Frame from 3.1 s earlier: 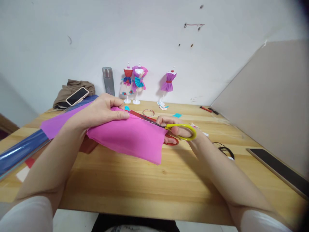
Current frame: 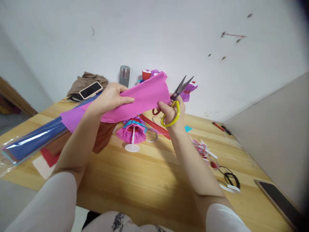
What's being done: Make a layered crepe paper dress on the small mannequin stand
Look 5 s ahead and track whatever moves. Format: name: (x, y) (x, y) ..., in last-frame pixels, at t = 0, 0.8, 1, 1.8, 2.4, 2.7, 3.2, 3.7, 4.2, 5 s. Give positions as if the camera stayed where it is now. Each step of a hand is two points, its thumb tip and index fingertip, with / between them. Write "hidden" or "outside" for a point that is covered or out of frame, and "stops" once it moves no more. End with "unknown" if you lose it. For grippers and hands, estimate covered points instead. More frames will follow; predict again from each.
scissors with red and yellow handles: (172, 101) (174, 110) (177, 109) (179, 111) (168, 116) (167, 117) (164, 119) (162, 118) stops
right hand: (158, 102)/(167, 97) (167, 108)/(167, 106) (171, 109)/(167, 105) (164, 109)/(168, 103) (165, 118)/(155, 112) (164, 121)/(153, 113) (159, 121)/(151, 113) (155, 119)/(151, 117) stops

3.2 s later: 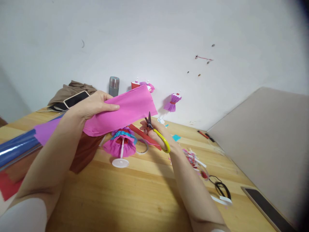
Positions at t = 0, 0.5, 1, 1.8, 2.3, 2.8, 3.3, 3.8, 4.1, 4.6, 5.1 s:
right hand: (147, 131)/(140, 124) (144, 130)/(140, 128) (143, 131)/(139, 129) (142, 130)/(139, 128) (142, 130)/(138, 129) (140, 130)/(139, 131) (142, 129)/(139, 130) (144, 129)/(138, 130) (144, 130)/(138, 130) (145, 128)/(140, 131) (140, 129)/(141, 132)

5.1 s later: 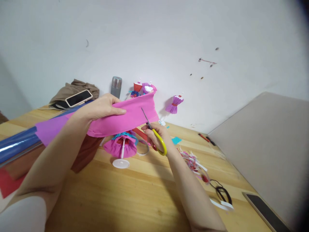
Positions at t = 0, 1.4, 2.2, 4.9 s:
scissors with red and yellow handles: (152, 129) (152, 131) (152, 130) (154, 137)
long folded pink crepe paper sheet: (115, 121) (114, 125) (114, 125) (47, 138)
left hand: (127, 113)/(118, 114) (131, 114)/(118, 118) (131, 115)/(119, 118) (120, 104)/(119, 107)
right hand: (142, 129)/(143, 133) (146, 130)/(147, 139) (144, 129)/(147, 138) (144, 139)/(141, 141)

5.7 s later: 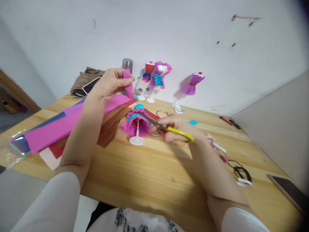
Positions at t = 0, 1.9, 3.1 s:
scissors with red and yellow handles: (164, 128) (170, 168) (170, 168)
small pink crepe paper rectangle: (128, 84) (172, 136) (158, 139)
left hand: (133, 81)/(134, 81) (182, 137)/(176, 134) unknown
right hand: (160, 142)/(153, 136) (168, 139)/(168, 138) (157, 143)/(161, 147)

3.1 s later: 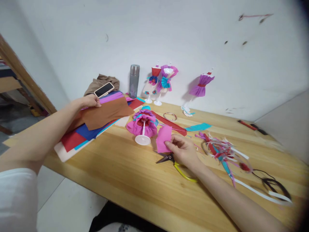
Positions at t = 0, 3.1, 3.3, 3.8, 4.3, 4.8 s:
small pink crepe paper rectangle: (164, 139) (158, 146) (158, 146) (158, 146) (158, 146) (164, 139)
brown crepe paper sheet: hidden (103, 115) (101, 116) (101, 119) (93, 99) (107, 109)
right hand: (164, 142)/(168, 147) (158, 148)/(167, 154) (158, 148)/(167, 154) (159, 148)/(165, 155) (158, 148)/(166, 154) (163, 141)/(167, 144)

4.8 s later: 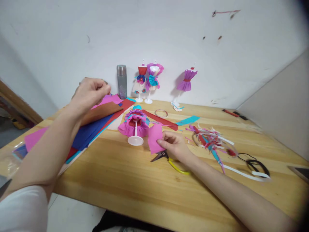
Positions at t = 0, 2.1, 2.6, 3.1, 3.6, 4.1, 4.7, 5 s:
small pink crepe paper rectangle: (155, 138) (151, 146) (152, 144) (166, 122) (168, 119) (160, 102) (156, 104) (156, 112)
brown crepe paper sheet: (94, 115) (108, 106) (103, 111) (89, 123) stops
thin white tape roll: (155, 128) (155, 128) (155, 128) (155, 128) (155, 128) (157, 128) (188, 110) (197, 100)
narrow pink crepe paper scrap: hidden hidden hidden hidden hidden hidden (176, 116) (177, 105)
left hand: (110, 89)/(106, 97) (106, 113)/(108, 107) (115, 108)/(116, 105) (139, 77)/(139, 93) (170, 113)/(167, 113) (165, 97)/(160, 97) (163, 94)/(159, 93) (166, 101)/(160, 104)
right hand: (155, 140)/(159, 143) (149, 150)/(159, 153) (150, 147)/(160, 150) (165, 122)/(165, 122) (172, 118)/(176, 120) (162, 132)/(163, 133) (205, 113)/(199, 114) (215, 99)/(206, 102)

